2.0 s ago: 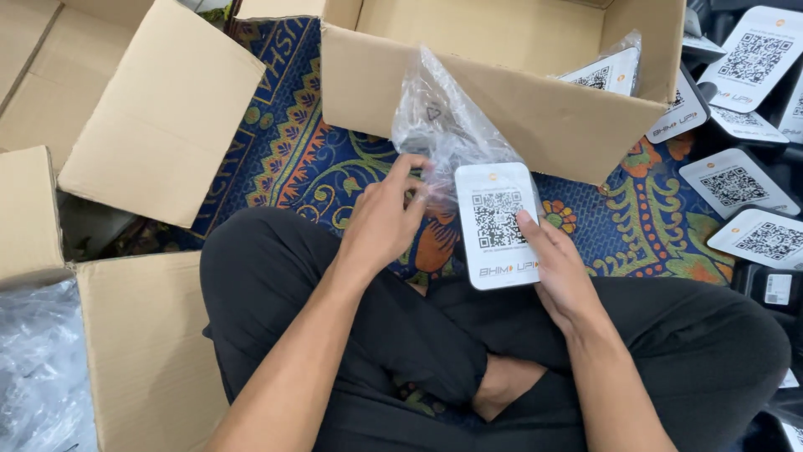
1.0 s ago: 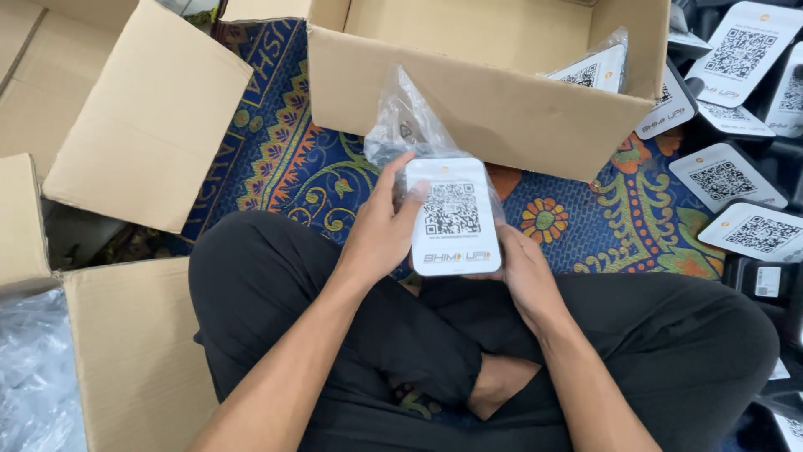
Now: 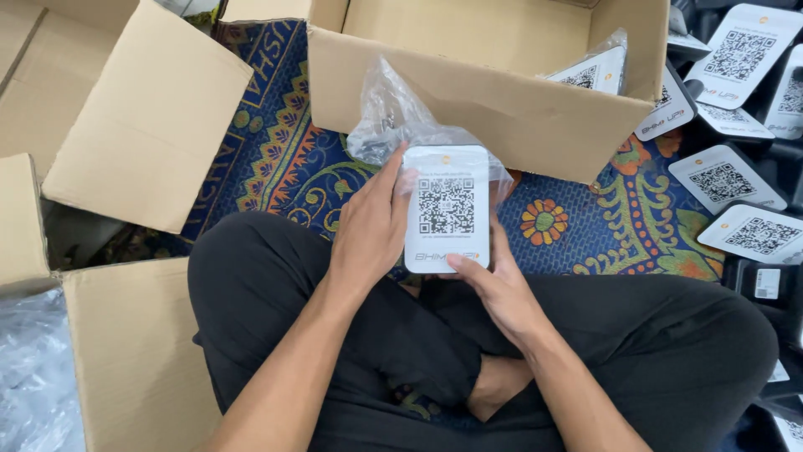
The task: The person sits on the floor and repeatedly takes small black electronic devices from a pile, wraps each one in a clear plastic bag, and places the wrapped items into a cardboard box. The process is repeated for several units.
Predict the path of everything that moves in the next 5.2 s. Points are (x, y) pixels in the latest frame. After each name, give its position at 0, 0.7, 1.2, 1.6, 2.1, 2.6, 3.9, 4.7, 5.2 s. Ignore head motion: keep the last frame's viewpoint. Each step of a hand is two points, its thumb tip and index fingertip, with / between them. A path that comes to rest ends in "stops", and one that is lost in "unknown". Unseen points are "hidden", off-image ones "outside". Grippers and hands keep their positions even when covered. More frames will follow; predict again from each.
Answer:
black device with white QR code face: (447, 208) (460, 205) (470, 192) (464, 207) (454, 213) (446, 235) (448, 223) (452, 221) (446, 237)
clear plastic bag: (414, 132) (392, 117) (435, 121) (421, 160) (408, 218) (394, 215) (439, 247) (447, 243) (439, 247)
left hand: (410, 178)/(401, 140) (400, 196)/(427, 149) (426, 214)/(416, 199) (424, 209)/(418, 196) (420, 224)/(415, 214) (408, 254)/(399, 234) (423, 242)/(402, 213) (422, 232)/(408, 232) (429, 240)/(416, 266)
right hand: (452, 257)/(473, 205) (490, 234)/(489, 208) (501, 219)/(504, 225) (533, 217)/(473, 255) (493, 227)/(485, 249) (463, 247)/(477, 215) (480, 265)/(488, 202) (479, 241)/(487, 224) (483, 242)/(489, 228)

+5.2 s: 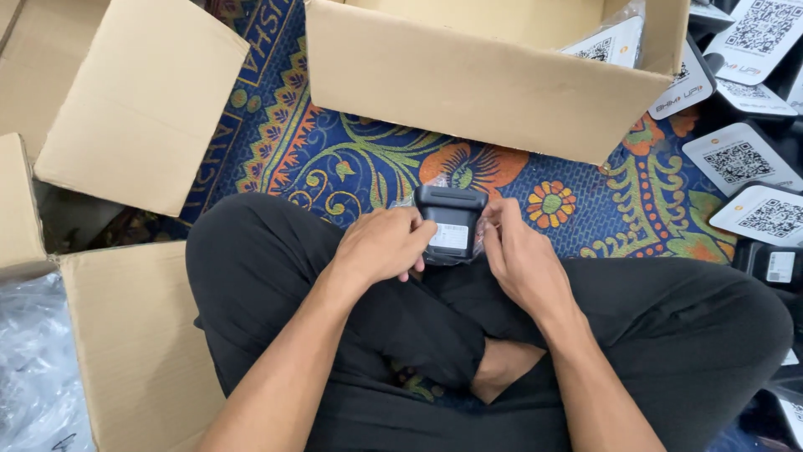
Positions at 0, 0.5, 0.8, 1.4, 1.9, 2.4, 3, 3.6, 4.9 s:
black device with white QR code face: (449, 223) (460, 217) (450, 224) (460, 203) (463, 206) (484, 230) (440, 217) (446, 229) (575, 65)
clear plastic bag: (442, 234) (457, 224) (453, 224) (492, 193) (484, 184) (482, 217) (415, 194) (434, 209) (566, 70)
left hand: (431, 227)/(417, 253) (430, 210)/(423, 229) (430, 219)/(416, 239) (427, 186)/(426, 207) (452, 225)/(407, 173) (489, 230)/(497, 207) (424, 159)/(430, 155) (388, 173)/(393, 147) (551, 120)/(547, 120)
right hand: (487, 229)/(493, 215) (503, 221)/(514, 210) (499, 232)/(510, 226) (570, 213)/(590, 228) (555, 203)/(579, 213) (547, 213)/(567, 211) (470, 255)/(471, 239) (499, 259)/(486, 250) (598, 167)/(595, 148)

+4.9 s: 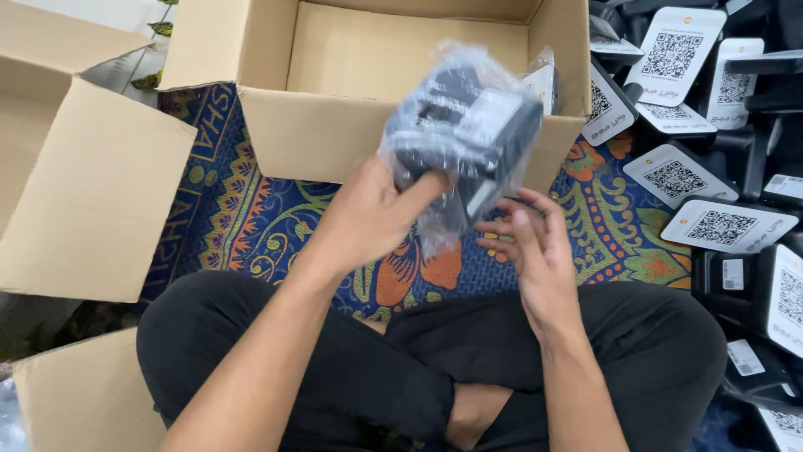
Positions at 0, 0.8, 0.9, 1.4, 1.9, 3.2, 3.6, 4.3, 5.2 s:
black device with white QR code face: (467, 136) (533, 25) (539, 24) (537, 26) (533, 68) (514, 91) (519, 92) (519, 99) (524, 93)
clear plastic bag: (459, 141) (529, 30) (535, 27) (532, 29) (533, 66) (529, 78) (523, 83) (524, 90) (528, 84)
left hand: (451, 189)/(455, 184) (498, 59)/outside (500, 51)/outside (503, 61)/outside (508, 57)/(528, 32) (509, 88)/(486, 76) (501, 83)/(490, 38) (499, 82)/(491, 61) (504, 87)/(494, 61)
right hand: (521, 214)/(519, 192) (576, 190)/(585, 174) (597, 164)/(607, 146) (604, 60)/(612, 39) (556, 53)/(571, 45) (535, 93)/(532, 85) (524, 112)/(530, 60) (544, 131)/(538, 70) (562, 124)/(572, 34)

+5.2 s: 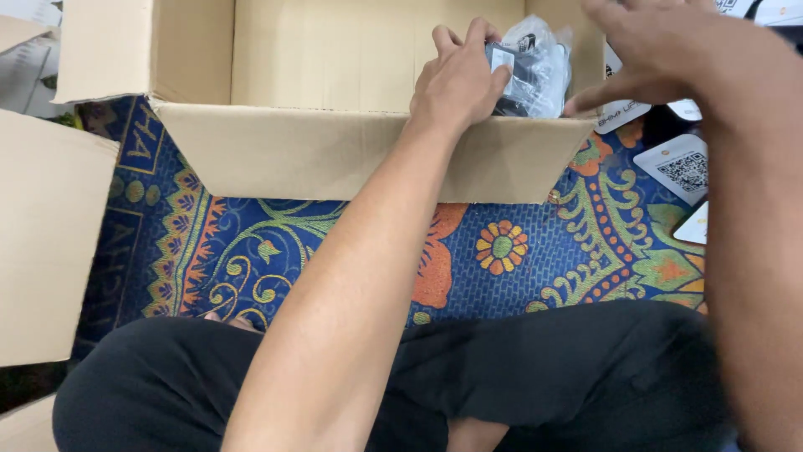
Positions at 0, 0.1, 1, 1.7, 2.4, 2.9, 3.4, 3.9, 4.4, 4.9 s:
black device with white QR code face: (527, 80) (524, 83) (511, 65) stops
clear plastic bag: (532, 68) (530, 71) (516, 56) stops
black device with white QR code face: outside outside outside outside outside (541, 279) (404, 228) (405, 235) (396, 259) (391, 259)
left hand: (500, 73)/(487, 36) (504, 76)/(491, 38) outside/(790, 347) outside/(780, 308) outside (543, 362)/(523, 300) (361, 251)/(353, 232) (359, 257)/(349, 238) (310, 332)/(289, 278) outside
right hand: (576, 120)/outside (595, 94)/(611, 7) outside outside outside (613, 407)/(615, 310) (417, 256)/(427, 244) (415, 269)/(421, 248) (391, 291)/(404, 246) outside

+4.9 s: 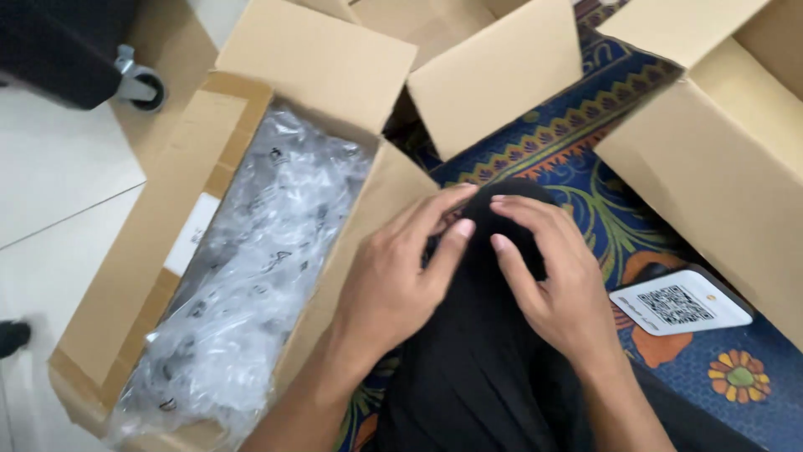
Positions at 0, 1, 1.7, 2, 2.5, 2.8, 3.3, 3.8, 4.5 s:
clear plastic bag: hidden (405, 240) (634, 310) (751, 375) (741, 335) (741, 379) (774, 333) (729, 265) (782, 285)
left hand: (465, 226)/(465, 188) (340, 179)/(361, 161) (602, 285)/(581, 264) (678, 254)/(670, 253) (743, 306)/(705, 281) (743, 385)/(722, 355) (718, 309)/(692, 306) (674, 246)/(669, 250) (691, 303)/(697, 278)
right hand: (499, 240)/(504, 205) (430, 230)/(420, 220) (663, 305)/(681, 268) (782, 351)/outside outside outside outside (776, 392)/(793, 383) (798, 383)/outside

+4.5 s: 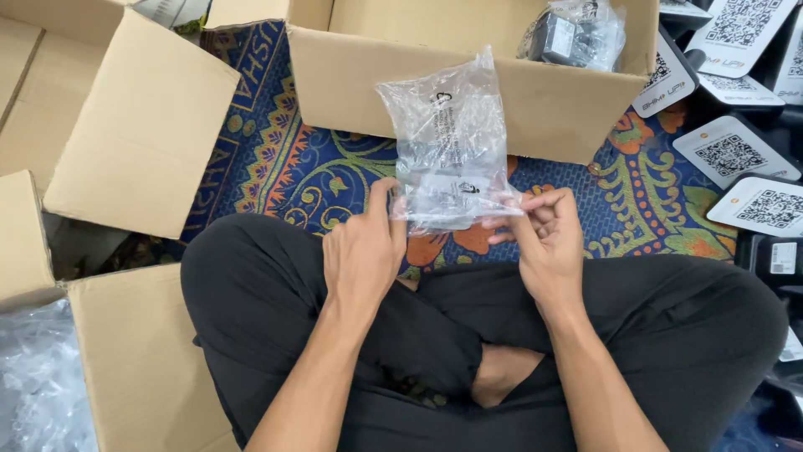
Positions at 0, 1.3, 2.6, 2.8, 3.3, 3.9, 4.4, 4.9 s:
black device with white QR code face: (448, 201) (448, 201) (448, 158) (456, 164) (456, 189) (451, 183) (439, 213) (442, 216)
clear plastic bag: (449, 148) (439, 163) (463, 121) (471, 130) (468, 165) (450, 191) (443, 230) (446, 237)
left hand: (406, 210)/(399, 187) (414, 196)/(407, 184) (405, 187)/(406, 188) (414, 177)/(414, 185) (419, 181)/(416, 190) (408, 174)/(413, 178) (423, 187)/(411, 205) (414, 211)/(416, 207)
right hand: (516, 207)/(526, 206) (501, 196)/(507, 194) (477, 190)/(470, 185) (488, 188)/(472, 183) (503, 184)/(495, 188) (474, 217)/(484, 197) (478, 210)/(483, 203) (479, 208)/(463, 194)

